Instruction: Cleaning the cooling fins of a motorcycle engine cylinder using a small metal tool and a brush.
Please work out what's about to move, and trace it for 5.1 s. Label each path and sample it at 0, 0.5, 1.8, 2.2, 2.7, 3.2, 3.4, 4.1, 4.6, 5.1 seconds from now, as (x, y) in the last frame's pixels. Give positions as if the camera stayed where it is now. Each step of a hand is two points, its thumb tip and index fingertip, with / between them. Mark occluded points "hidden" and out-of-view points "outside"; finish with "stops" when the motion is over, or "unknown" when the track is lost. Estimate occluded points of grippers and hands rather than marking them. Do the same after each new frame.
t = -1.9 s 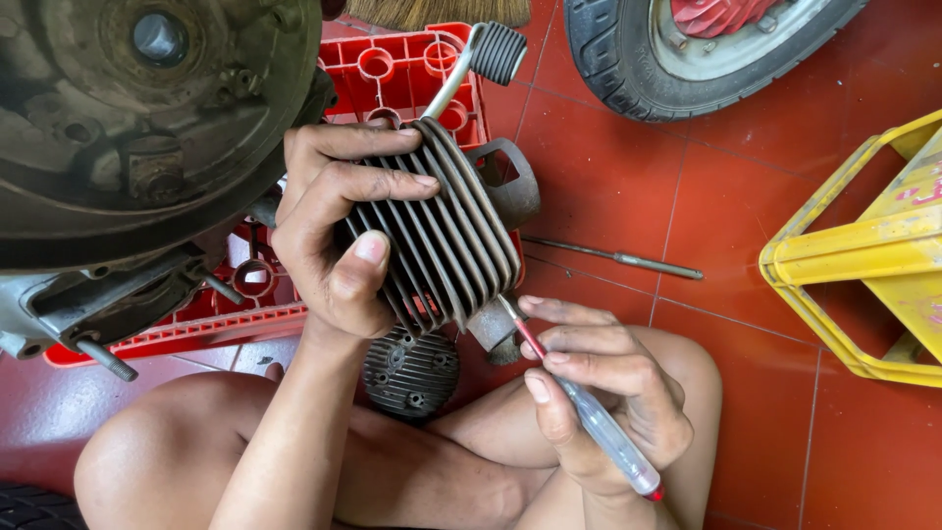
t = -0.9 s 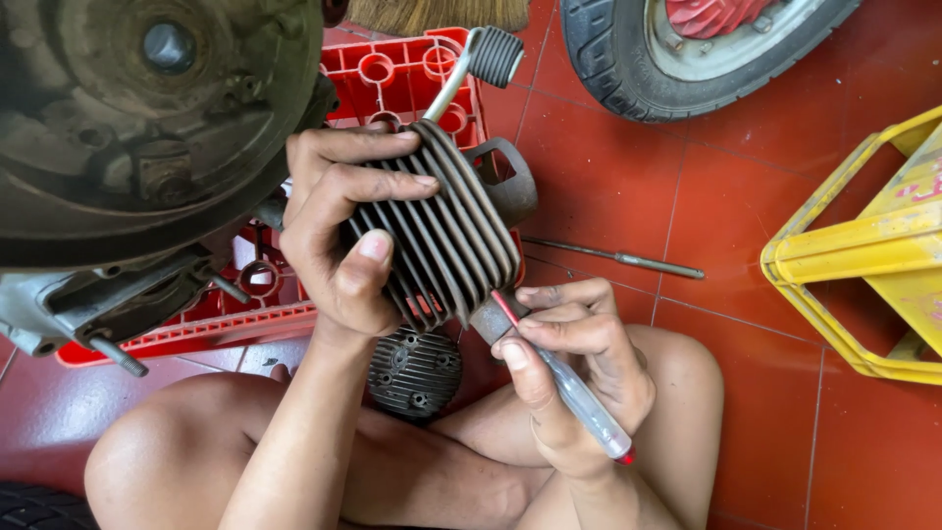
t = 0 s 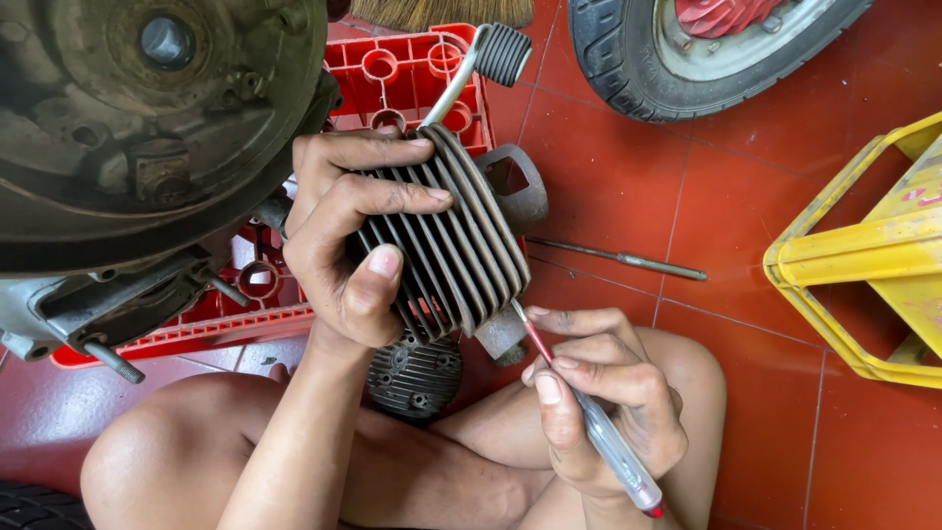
finned engine cylinder: (443, 238) (440, 237) (444, 238) (442, 239) (441, 237) (443, 235) (443, 237) (437, 217) (447, 230) (460, 252)
clear-handled red screwdriver: (586, 408) (593, 396) (579, 311) (578, 312) (634, 392) (594, 407) (588, 409) (691, 384) (591, 384) (661, 331)
left hand: (381, 249)/(439, 201) (369, 241)/(434, 194) (374, 239)/(430, 198) (372, 242)/(430, 197) (370, 239)/(434, 194) (373, 238)/(432, 195) (377, 240)/(436, 193) (371, 229)/(435, 189) (380, 235)/(438, 192) (392, 252)/(438, 190)
right hand: (550, 377)/(568, 378) (563, 375)/(580, 372) (577, 304)/(575, 303) (582, 303)/(580, 281) (604, 372)/(610, 368) (550, 372)/(569, 376) (543, 377)/(564, 382) (666, 371)/(694, 370) (555, 375)/(572, 378) (646, 294)/(657, 303)

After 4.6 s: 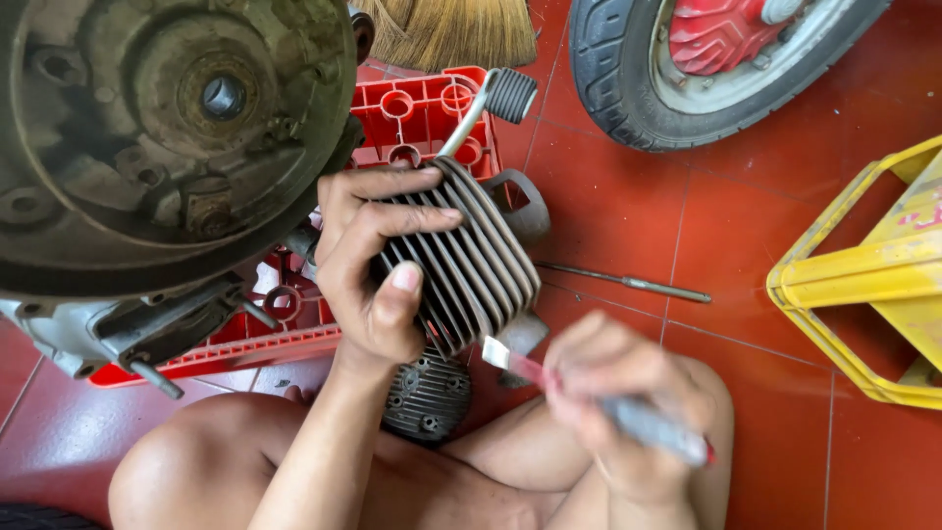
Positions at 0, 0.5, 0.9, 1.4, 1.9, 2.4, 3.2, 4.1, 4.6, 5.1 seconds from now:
finned engine cylinder: (461, 258) (473, 278) (473, 278) (474, 278) (474, 276) (470, 280) (466, 277) (474, 275) stops
clear-handled red screwdriver: (596, 400) (662, 350) (638, 394) (602, 446) (605, 418) (590, 344) (587, 440) (596, 433) (566, 452) (602, 448)
left hand: (402, 264)/(451, 223) (412, 278)/(452, 222) (416, 281)/(445, 212) (418, 283)/(443, 213) (411, 280)/(439, 214) (409, 284)/(437, 218) (406, 283)/(439, 217) (410, 279)/(438, 213) stops
right hand: (562, 392)/(578, 395) (646, 315)/(657, 323) (609, 395)/(618, 369) (563, 425)/(581, 417) (585, 396)/(606, 412) (593, 324)/(600, 354) (561, 405)/(586, 434) (577, 406)/(594, 425) (545, 416)/(564, 441) (564, 422)/(581, 416)

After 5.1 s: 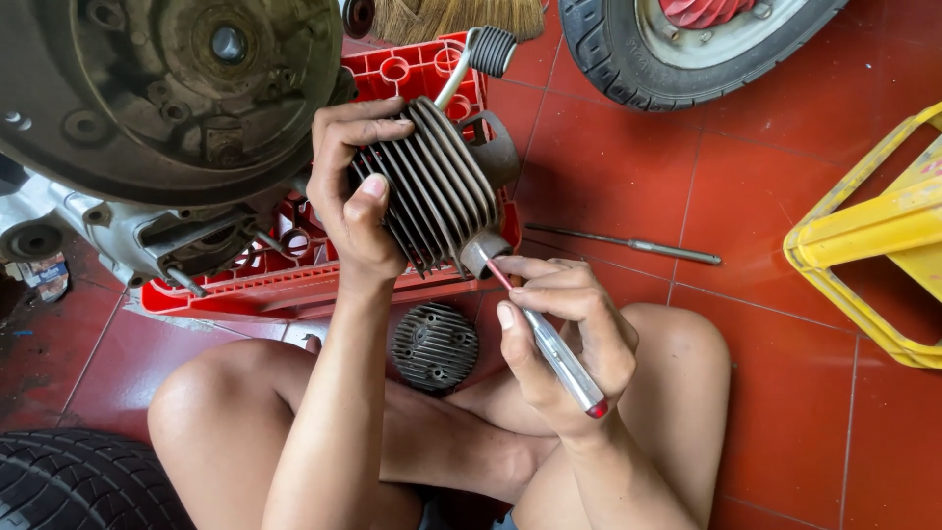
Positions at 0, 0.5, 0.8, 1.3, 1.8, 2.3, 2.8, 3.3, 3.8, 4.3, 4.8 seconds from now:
clear-handled red screwdriver: (539, 328) (545, 308) (547, 304) (532, 318) (559, 276) (553, 255) (568, 294) (548, 312) (537, 324) (534, 319) (535, 313)
right hand: (506, 307)/(520, 301) (517, 292)/(532, 291) (524, 289)/(536, 285) (503, 301)/(519, 299) (534, 266)/(545, 271) (539, 243)/(547, 249) (536, 285)/(541, 276) (516, 290)/(523, 284) (508, 293)/(511, 293) (505, 290)/(506, 285) (502, 283)/(508, 286)

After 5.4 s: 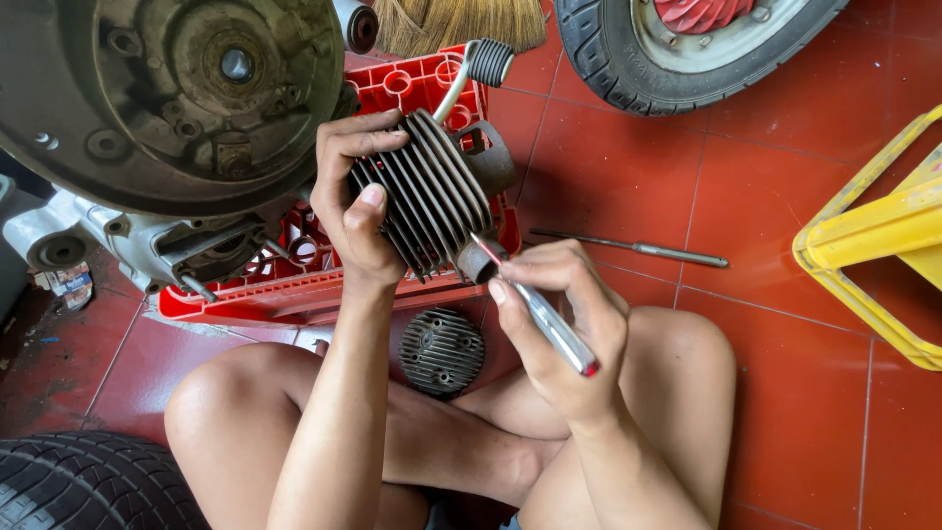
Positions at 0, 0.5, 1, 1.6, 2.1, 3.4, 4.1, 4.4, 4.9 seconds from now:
finned engine cylinder: (430, 194) (430, 196) (429, 196) (428, 196) (427, 195) (427, 194) (426, 193) (424, 190) (420, 177)
clear-handled red screwdriver: (533, 302) (550, 306) (567, 282) (552, 299) (563, 287) (547, 300) (538, 251) (533, 253) (562, 279)
right hand: (499, 284)/(506, 276) (518, 288)/(524, 284) (545, 263)/(546, 261) (521, 281)/(527, 279) (531, 264)/(535, 271) (514, 280)/(522, 281) (531, 243)/(533, 244) (534, 245)/(526, 245) (545, 280)/(555, 265)

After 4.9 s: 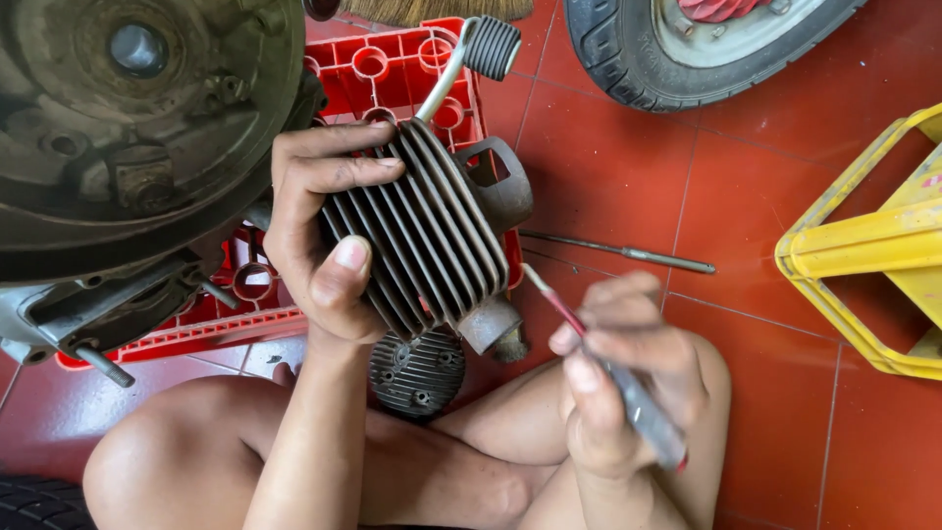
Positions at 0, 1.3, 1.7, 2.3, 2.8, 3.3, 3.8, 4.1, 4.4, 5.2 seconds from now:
finned engine cylinder: (424, 231) (399, 279) (406, 295) (397, 284) (405, 283) (426, 278) (450, 256) (456, 250) (454, 256) (440, 255)
clear-handled red screwdriver: (608, 365) hidden (744, 429) (733, 400) (745, 360) (726, 317) (702, 340) (723, 316) (625, 436) (768, 348)
orange-handled paintbrush: (509, 344) (531, 317) (626, 458) (632, 469) (645, 413) (699, 350) (711, 324) (739, 290) (594, 400) (693, 320)
left hand: (349, 240)/(391, 174) (349, 276)/(374, 185) (373, 292)/(366, 204) (380, 279)/(357, 207) (390, 284)/(360, 203) (375, 284)/(368, 198) (376, 286)/(382, 188) (380, 281)/(379, 187) (380, 291)/(380, 190) (373, 275)/(375, 181)
right hand: (585, 364)/(598, 346) (522, 276)/(546, 277) (657, 351)/(676, 292) (616, 346)/(620, 302) (627, 303)/(634, 262) (624, 261)/(625, 256) (646, 274)/(627, 283) (679, 244)/(662, 249) (542, 388)/(545, 386) (695, 309)/(667, 283)

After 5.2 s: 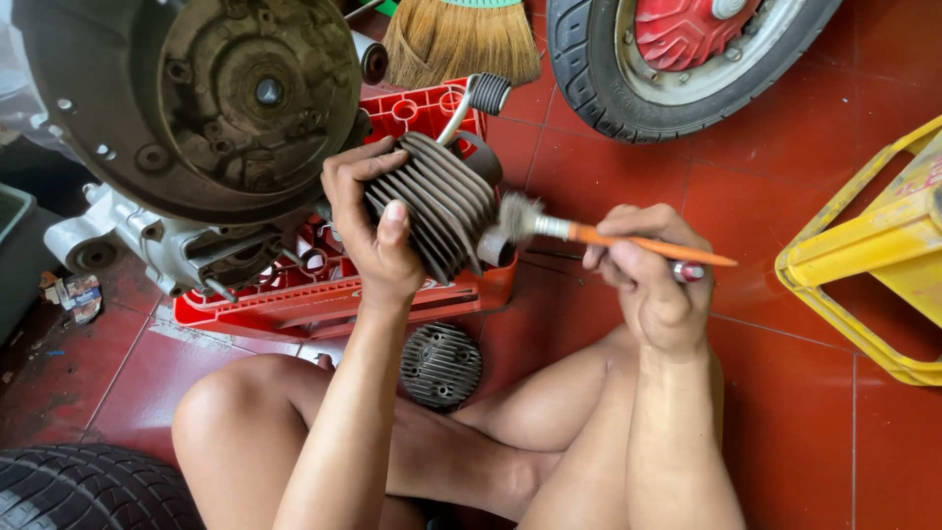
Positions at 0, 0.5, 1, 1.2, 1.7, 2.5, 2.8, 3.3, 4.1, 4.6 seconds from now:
finned engine cylinder: (440, 205) (443, 205) (444, 206) (443, 205) (441, 207) (420, 191) (422, 176) stops
clear-handled red screwdriver: (677, 269) (619, 259) (635, 244) (644, 243) (579, 260) (584, 246) (536, 276) (520, 282) stops
orange-handled paintbrush: (606, 237) (585, 243) (603, 197) (616, 186) (575, 273) (470, 224) hidden hidden hidden hidden
left hand: (395, 206)/(401, 160) (394, 203)/(407, 162) (395, 204)/(404, 162) (395, 205)/(405, 161) (394, 207)/(408, 161) (367, 177)/(426, 169) (379, 160)/(434, 160) stops
right hand: (622, 243)/(604, 230) (562, 236)/(557, 233) (616, 196)/(602, 189) (612, 190)/(611, 177) (565, 268)/(567, 272) (579, 250)/(582, 241) (512, 276)/(536, 263) (499, 280)/(520, 269) stops

